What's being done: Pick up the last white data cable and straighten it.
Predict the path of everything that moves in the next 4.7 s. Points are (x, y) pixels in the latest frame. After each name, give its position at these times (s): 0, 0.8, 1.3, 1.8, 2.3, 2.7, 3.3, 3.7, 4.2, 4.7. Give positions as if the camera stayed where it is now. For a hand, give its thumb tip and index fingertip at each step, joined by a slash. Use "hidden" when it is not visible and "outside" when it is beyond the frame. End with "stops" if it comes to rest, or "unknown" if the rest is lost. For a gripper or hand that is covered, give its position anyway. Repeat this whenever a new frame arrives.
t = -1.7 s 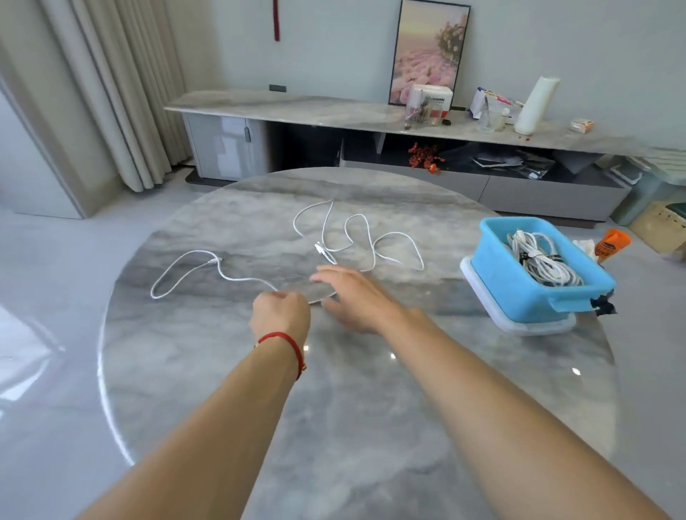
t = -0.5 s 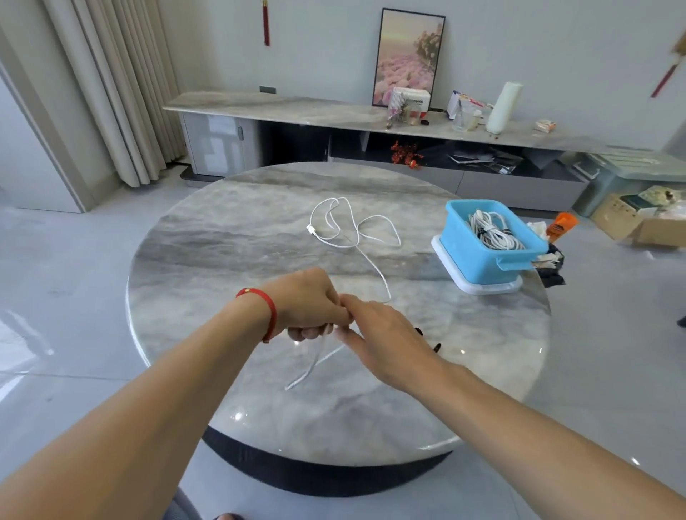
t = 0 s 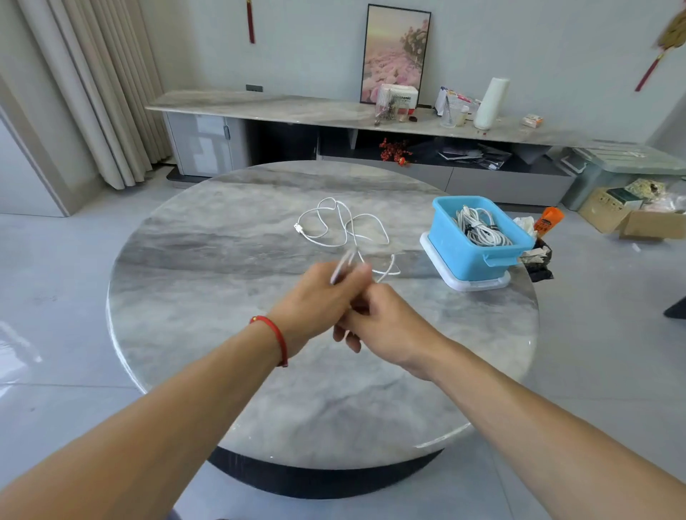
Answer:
white data cable: (352, 252) (359, 262) (363, 267) (366, 271) (367, 275) (353, 266) (346, 266) (346, 271) (323, 241) (333, 261)
left hand: (370, 267)/(372, 293) (366, 274)/(355, 317) (362, 303)/(366, 332) (376, 308)/(355, 325) (389, 305)/(353, 329) (349, 265)/(321, 290) (356, 277)/(353, 311) (368, 290)/(352, 323) (334, 233)/(333, 260) (332, 252)/(327, 278)
right hand: (340, 308)/(328, 310) (340, 331)/(352, 320) (334, 347)/(361, 319) (365, 306)/(365, 297) (380, 281)/(378, 288) (387, 277)/(381, 276) (370, 280)/(367, 282) (369, 282)/(371, 281) (325, 337)/(315, 361) (330, 346)/(337, 354)

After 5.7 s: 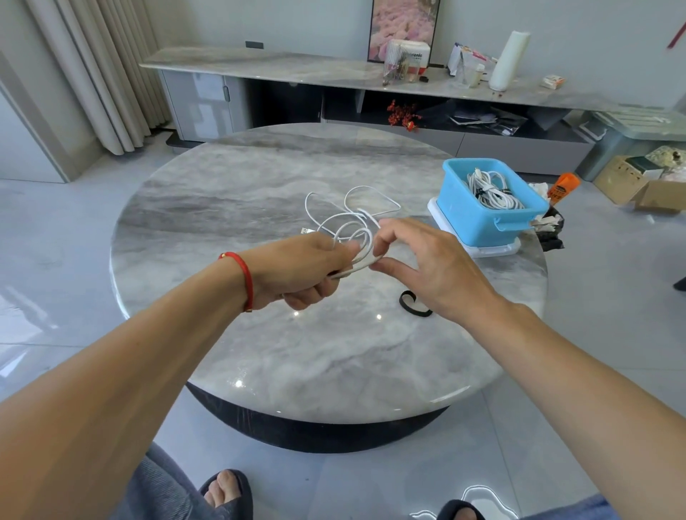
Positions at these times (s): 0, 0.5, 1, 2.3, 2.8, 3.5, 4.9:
white data cable: (352, 236) (358, 229) (365, 251) (337, 235) (337, 247) (354, 271) (364, 250)
left hand: (366, 242)/(332, 269) (373, 254)/(365, 259) (372, 272)/(347, 279) (346, 201)/(335, 236) (349, 226)/(319, 254) (378, 264)/(371, 305) (382, 258)/(361, 289)
right hand: (370, 262)/(380, 251) (384, 235)/(386, 233) (379, 258)/(370, 245) (334, 307)/(340, 327) (355, 314)/(375, 321) (368, 273)/(381, 292) (386, 233)/(375, 234)

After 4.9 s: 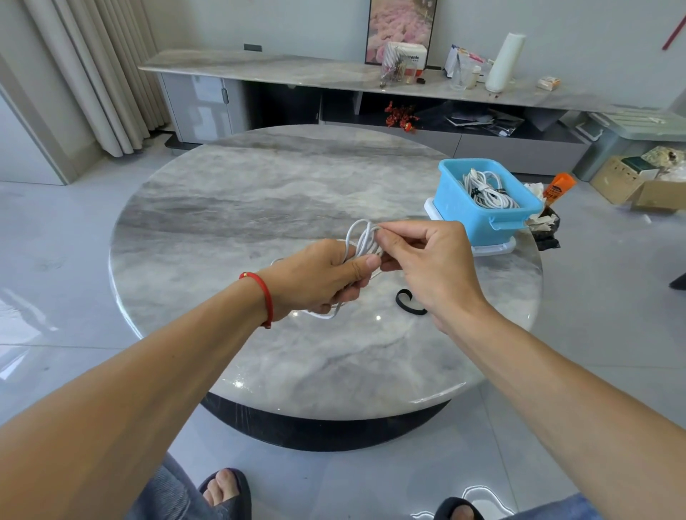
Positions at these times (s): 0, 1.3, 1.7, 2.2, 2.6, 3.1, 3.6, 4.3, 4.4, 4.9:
white data cable: (359, 249) (337, 272) (337, 260) (351, 261) (347, 253) (357, 253) (358, 243) (310, 239) (329, 263) (334, 295)
left hand: (377, 256)/(356, 286) (363, 259)/(358, 305) (353, 254)/(331, 280) (368, 273)/(349, 293) (359, 268)/(334, 288) (363, 264)/(364, 279) (364, 252)/(354, 277) (328, 237)/(325, 256) (342, 267)/(336, 286) (366, 232)/(358, 311)
right hand: (380, 232)/(370, 232) (318, 318)/(343, 321) (359, 286)/(374, 283) (359, 272)/(382, 258) (394, 242)/(389, 234) (381, 246)/(365, 241) (379, 260)/(353, 238) (303, 327)/(323, 348) (302, 334)/(332, 346) (313, 319)/(371, 286)

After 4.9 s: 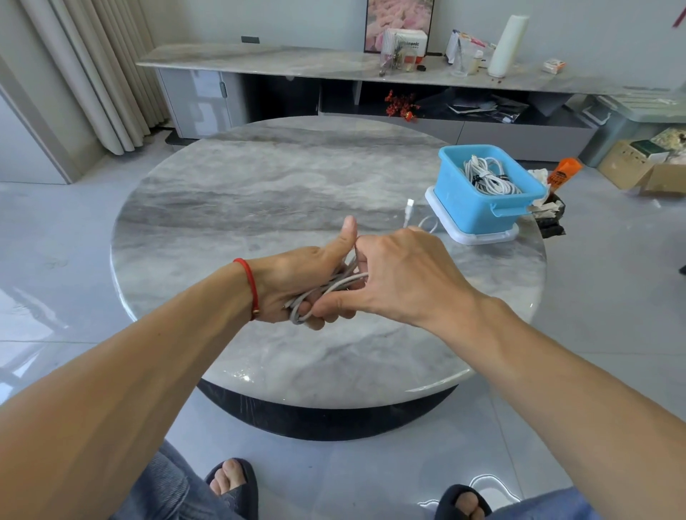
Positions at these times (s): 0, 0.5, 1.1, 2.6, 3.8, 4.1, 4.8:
white data cable: (330, 283) (328, 270) (329, 287) (357, 235) (309, 217) (345, 255) (349, 254)
left hand: (361, 220)/(354, 299) (366, 220)/(346, 284) (347, 322)/(326, 316) (384, 233)/(372, 245) (335, 214)/(332, 228) (363, 264)/(350, 279) (388, 268)/(374, 276)
right hand: (309, 307)/(367, 274) (325, 269)/(365, 301) (338, 300)/(382, 301) (371, 199)/(357, 209) (337, 309)/(364, 335) (368, 299)/(396, 289) (378, 227)/(390, 248)

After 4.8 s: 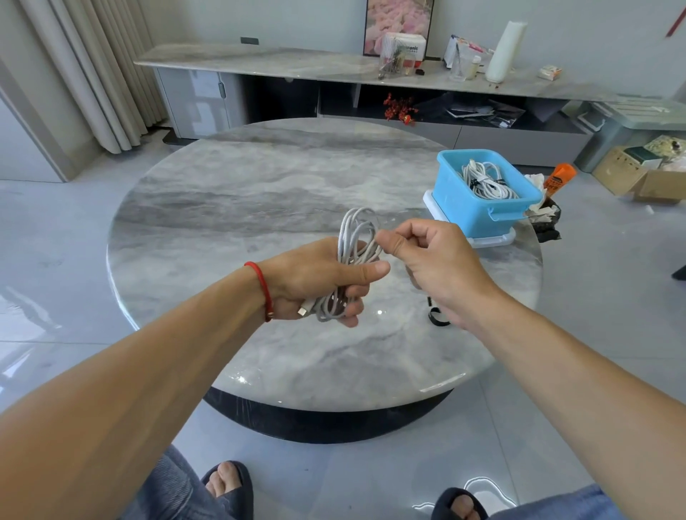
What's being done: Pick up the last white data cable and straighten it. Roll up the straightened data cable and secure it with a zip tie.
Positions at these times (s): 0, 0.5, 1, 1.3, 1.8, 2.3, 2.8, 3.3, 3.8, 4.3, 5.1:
white data cable: (348, 257) (359, 270) (393, 257) (392, 260) (410, 264) (437, 272) (424, 245) (396, 269) (394, 275) (395, 292) (405, 260)
black cable tie strap: (437, 316) (437, 316) (437, 316) (437, 316) (437, 316) (437, 316) (437, 316) (456, 326) (449, 306) (392, 275) (400, 273)
left hand: (387, 271)/(373, 279) (379, 303)/(371, 311) (380, 287)/(377, 257) (371, 248)/(361, 238) (417, 284)/(413, 285) (458, 296)/(451, 297) (427, 257)/(404, 280) (396, 281)/(378, 299) (394, 287)/(376, 308) (407, 300)/(396, 325) (417, 284)/(411, 308)
right hand: (378, 230)/(389, 251) (378, 243)/(364, 264) (358, 236)/(370, 230) (401, 228)/(395, 225) (445, 203)/(461, 222) (464, 185)/(485, 221) (464, 221)/(437, 239) (446, 316)/(449, 316) (460, 313)/(465, 314) (402, 287)/(396, 274) (410, 272)/(410, 270)

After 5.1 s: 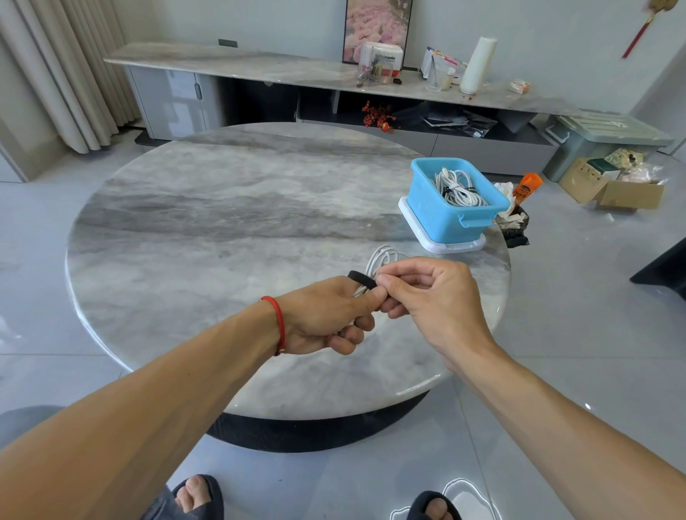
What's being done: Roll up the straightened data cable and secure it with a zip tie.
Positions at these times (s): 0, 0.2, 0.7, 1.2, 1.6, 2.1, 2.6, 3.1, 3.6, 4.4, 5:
white data cable: (375, 266) (377, 269) (413, 319) (402, 281) (361, 245) (354, 279) (362, 270) (365, 271) (376, 256) (409, 339) (402, 344)
black cable tie strap: (362, 280) (365, 279) (395, 319) (382, 295) (377, 281) (408, 236) (358, 286) (363, 275) (372, 277) (396, 320) (389, 342)
left hand: (387, 290)/(381, 314) (386, 293)/(373, 313) (400, 339)/(377, 351) (388, 302)/(369, 317) (363, 271)/(341, 279) (356, 305)/(346, 305) (377, 311)/(370, 306) (377, 256)/(366, 293) (370, 241)/(375, 283) (406, 336)/(384, 340) (383, 324)/(367, 349)
right hand: (380, 277)/(380, 275) (385, 282)/(382, 279) (410, 299)/(388, 277) (373, 309)/(368, 302) (383, 301)/(380, 309) (433, 255)/(418, 250) (379, 291)/(370, 283) (386, 289)/(377, 291) (392, 287)/(388, 280) (393, 307)/(394, 306) (382, 314)/(377, 314)

